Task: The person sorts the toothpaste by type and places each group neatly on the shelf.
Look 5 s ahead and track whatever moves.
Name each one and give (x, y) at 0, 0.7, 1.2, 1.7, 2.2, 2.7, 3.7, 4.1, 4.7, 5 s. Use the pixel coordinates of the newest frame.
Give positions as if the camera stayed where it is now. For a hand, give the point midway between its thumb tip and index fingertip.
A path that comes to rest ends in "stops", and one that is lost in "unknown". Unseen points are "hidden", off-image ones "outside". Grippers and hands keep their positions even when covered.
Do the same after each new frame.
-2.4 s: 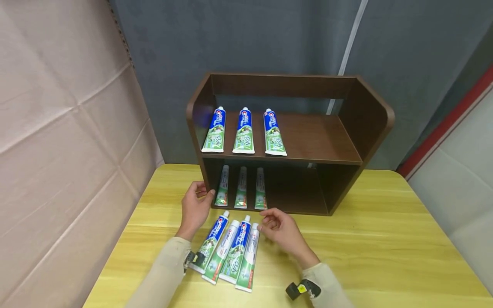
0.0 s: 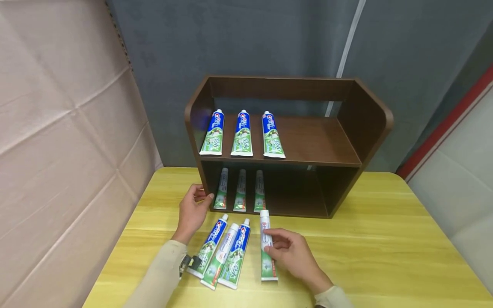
slim white and green toothpaste tube: (267, 246) (278, 234) (279, 223) (281, 212) (281, 200) (280, 193) stops
right hand: (263, 245) (276, 232) (278, 221) (280, 209) (280, 197) (280, 190) (279, 188) (280, 188) (279, 198) (278, 202)

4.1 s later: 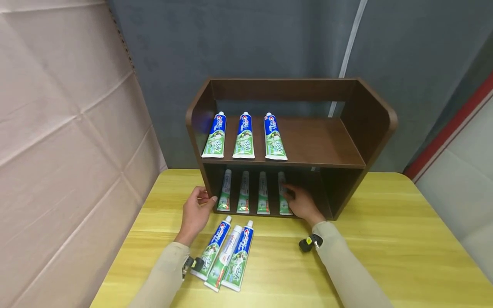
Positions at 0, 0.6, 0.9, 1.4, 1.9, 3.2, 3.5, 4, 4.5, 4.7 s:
right hand: (283, 189) (283, 199) (281, 204) (269, 213) (256, 223) (240, 238) (241, 238) (239, 239) (237, 252) (241, 252)

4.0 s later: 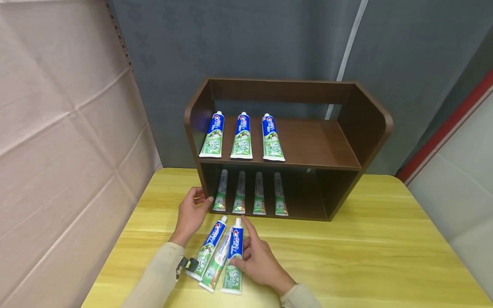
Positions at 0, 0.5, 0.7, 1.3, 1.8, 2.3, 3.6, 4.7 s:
blue and green Crest toothpaste tube: (235, 257) (239, 254) (242, 253) (251, 254) (261, 250) (271, 248) (309, 191) (302, 138)
right hand: (235, 240) (233, 252) (238, 252) (247, 253) (258, 248) (270, 244) (312, 182) (302, 130)

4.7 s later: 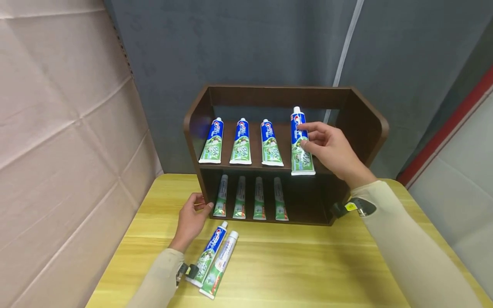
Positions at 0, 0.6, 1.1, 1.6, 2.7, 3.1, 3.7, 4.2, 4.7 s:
left hand: (208, 201) (208, 202) (208, 202) (208, 202) (207, 200) (207, 198) (206, 195) (204, 188) (204, 186)
right hand: (300, 134) (299, 133) (297, 137) (298, 138) (296, 150) (294, 164) (272, 197) (248, 218) (233, 235)

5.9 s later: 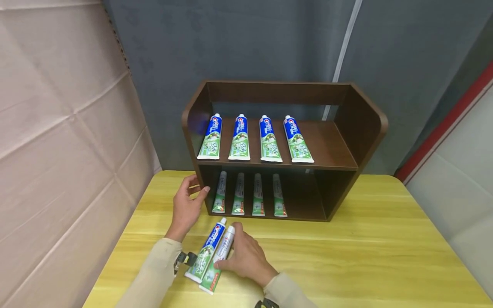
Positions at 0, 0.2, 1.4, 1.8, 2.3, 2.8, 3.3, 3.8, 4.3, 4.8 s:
slim white and green toothpaste tube: (219, 259) (220, 259) (240, 245) (255, 239) (269, 229) (282, 222) (293, 211) (294, 203) (298, 196) (300, 194)
right hand: (222, 248) (222, 247) (235, 244) (251, 240) (265, 231) (280, 222) (291, 210) (293, 203) (297, 194) (299, 192)

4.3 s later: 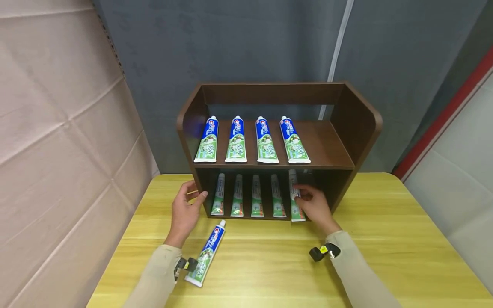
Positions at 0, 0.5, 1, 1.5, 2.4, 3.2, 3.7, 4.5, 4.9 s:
right hand: (296, 194) (298, 192) (298, 192) (301, 194) (283, 201) (246, 221) (224, 231) (213, 234) (214, 237)

